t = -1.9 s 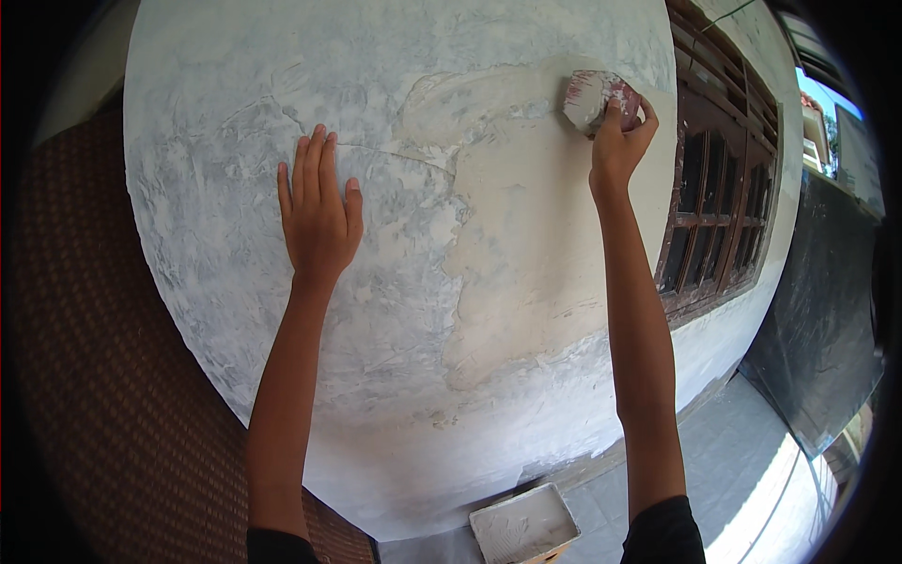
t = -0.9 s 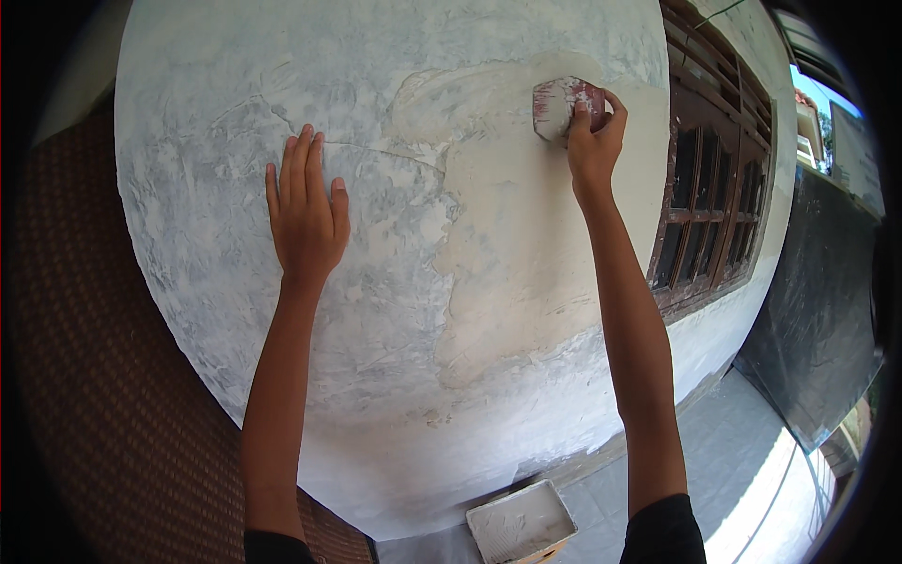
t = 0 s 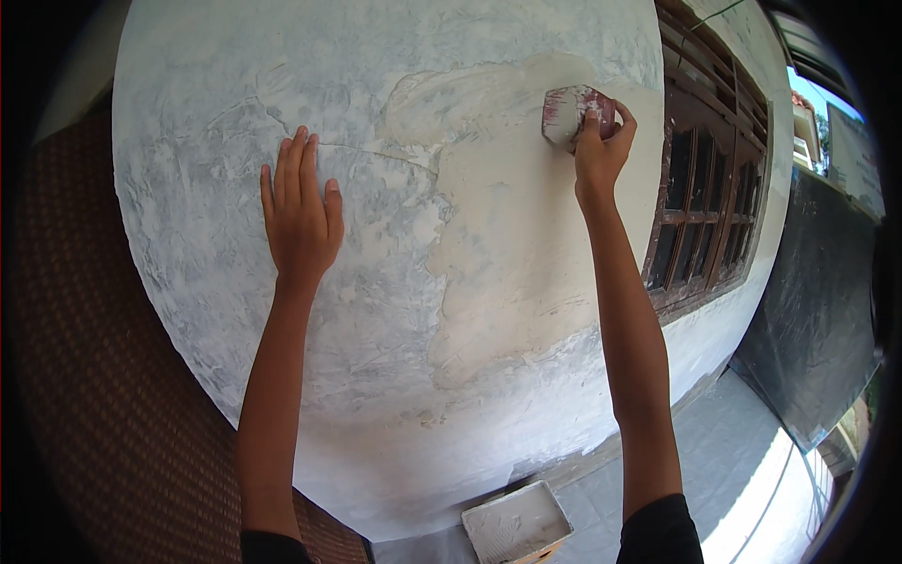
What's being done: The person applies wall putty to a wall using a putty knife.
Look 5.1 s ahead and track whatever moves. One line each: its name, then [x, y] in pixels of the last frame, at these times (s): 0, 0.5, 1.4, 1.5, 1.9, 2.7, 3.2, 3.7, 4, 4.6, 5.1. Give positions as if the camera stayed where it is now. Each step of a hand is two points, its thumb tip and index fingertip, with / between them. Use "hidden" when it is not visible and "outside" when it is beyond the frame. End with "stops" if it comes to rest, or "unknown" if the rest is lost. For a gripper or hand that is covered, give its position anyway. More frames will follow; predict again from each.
red putty knife: [576, 116] [573, 120] [510, 100] [479, 102] [501, 105] [512, 75] [420, 82] [440, 77] [568, 80] [571, 89] [564, 102]
right hand: [588, 112]/[606, 104] [588, 114]/[604, 104] [524, 95]/[539, 73] [510, 96]/[527, 72] [520, 101]/[536, 76] [526, 72]/[551, 55] [437, 77]/[460, 43] [454, 69]/[477, 42] [585, 77]/[602, 77] [584, 89]/[601, 87] [577, 99]/[596, 93]

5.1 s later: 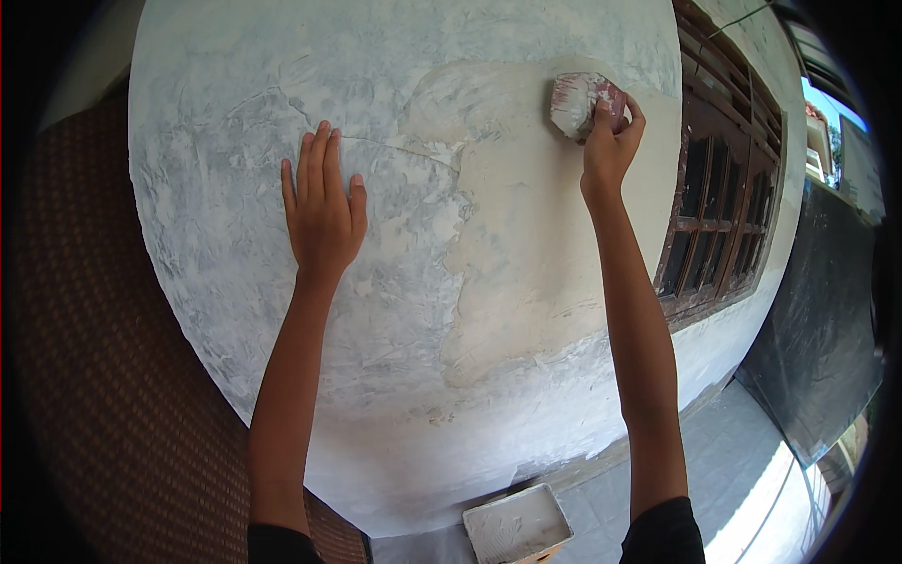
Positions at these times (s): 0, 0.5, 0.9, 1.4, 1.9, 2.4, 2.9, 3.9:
red putty knife: [586, 106] [449, 114] [508, 102] [511, 112] [536, 103] [529, 109] [537, 102] [543, 126]
right hand: [600, 104]/[618, 98] [461, 113]/[473, 77] [521, 93]/[539, 73] [528, 108]/[550, 86] [551, 101]/[567, 85] [548, 102]/[567, 85] [554, 100]/[571, 82] [558, 122]/[571, 96]

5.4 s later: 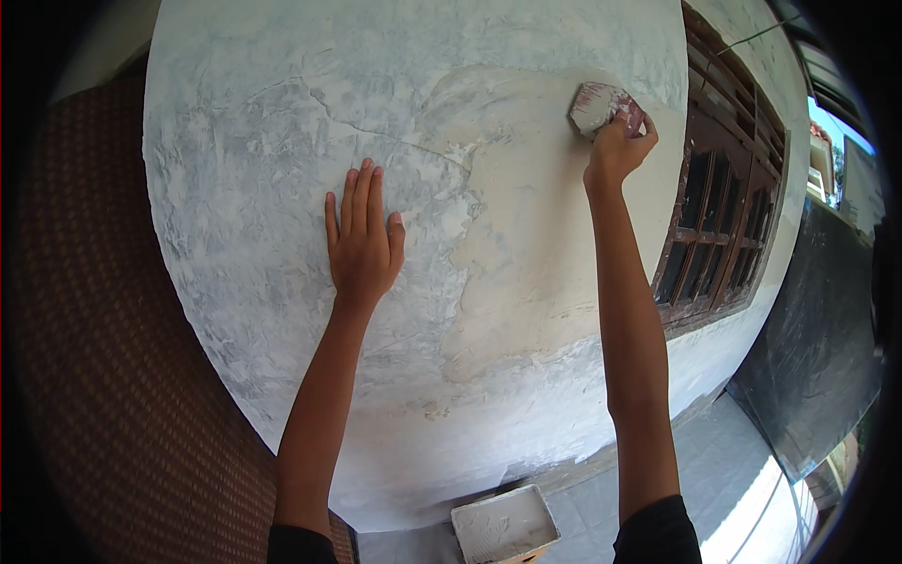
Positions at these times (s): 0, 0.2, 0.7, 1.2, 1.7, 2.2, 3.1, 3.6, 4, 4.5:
red putty knife: [603, 110] [537, 95] [594, 110] [575, 111] [557, 95] [573, 100] [614, 111] [638, 104] [592, 99] [573, 106]
left hand: [389, 216]/[377, 171] [388, 215]/[377, 172] [389, 217]/[378, 173] [391, 215]/[380, 172] [389, 216]/[377, 173] [386, 220]/[371, 178] [407, 251]/[389, 210] [416, 252]/[394, 212] [408, 254]/[387, 215] [403, 254]/[385, 215]
right hand: [624, 111]/[637, 112] [554, 93]/[574, 74] [611, 107]/[626, 107] [590, 109]/[608, 99] [576, 93]/[593, 81] [591, 96]/[606, 84] [629, 112]/[645, 104] [651, 103]/[665, 104] [604, 98]/[624, 88] [585, 103]/[605, 86]

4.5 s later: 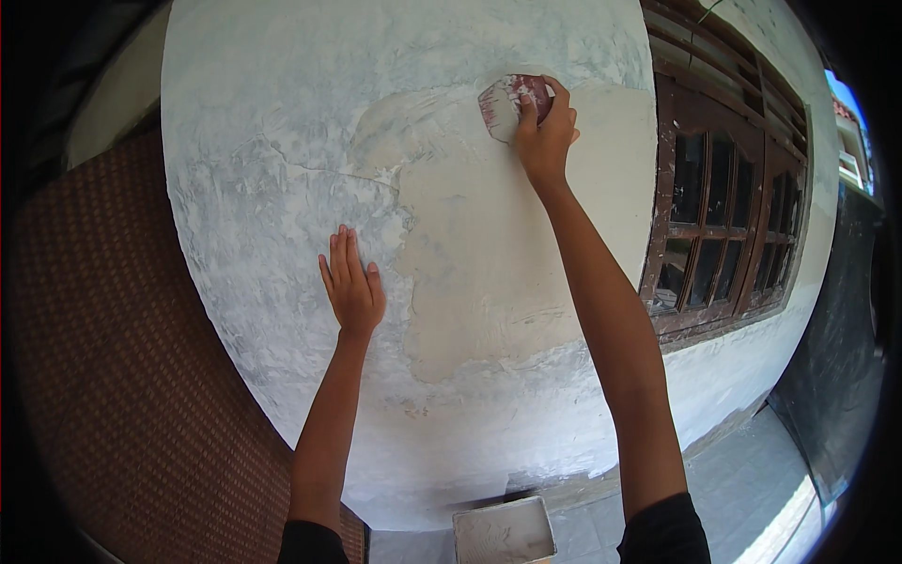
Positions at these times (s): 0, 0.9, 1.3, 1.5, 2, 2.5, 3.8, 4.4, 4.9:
red putty knife: [513, 107] [540, 290] [499, 410] [489, 475] [513, 541] [507, 535] [499, 558] [509, 556] [532, 550]
left hand: [369, 265]/[350, 232] [389, 353]/[377, 325] [401, 443]/[395, 425] [414, 485]/[411, 471] [446, 557]/[441, 547] outside/[453, 559] outside/[454, 563] outside outside/[442, 559]
right hand: [525, 102]/[545, 79] [559, 280]/[556, 274] [512, 399]/[511, 391] [498, 465]/[498, 459] [519, 536]/[519, 530] [515, 540]/[509, 535] [503, 555]/[498, 553] [509, 549]/[507, 548] [526, 542]/[525, 545]

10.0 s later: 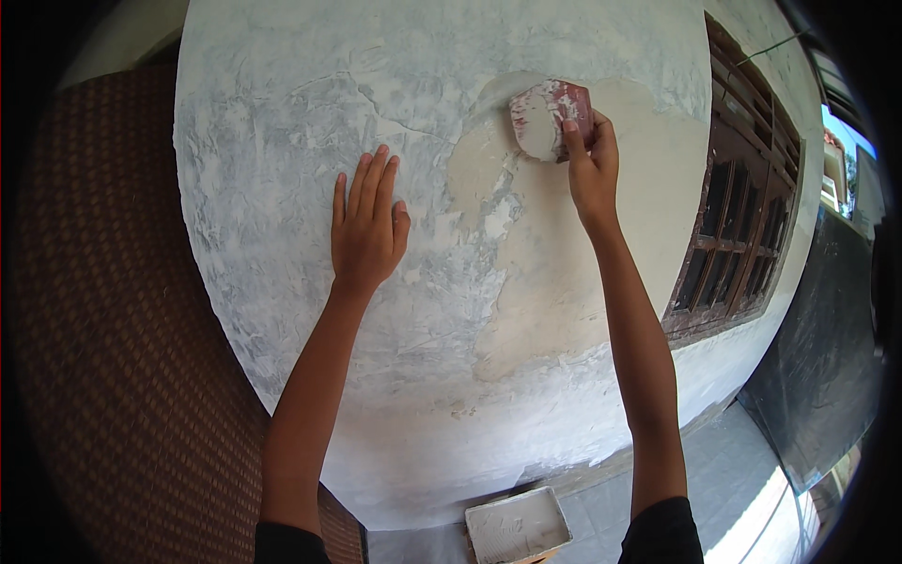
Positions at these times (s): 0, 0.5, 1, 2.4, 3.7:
red putty knife: [550, 120] [509, 158] [553, 142] [494, 182] [540, 165]
right hand: [565, 128]/[573, 116] [542, 152]/[553, 138] [566, 151]/[574, 142] [525, 175]/[530, 155] [558, 167]/[562, 160]

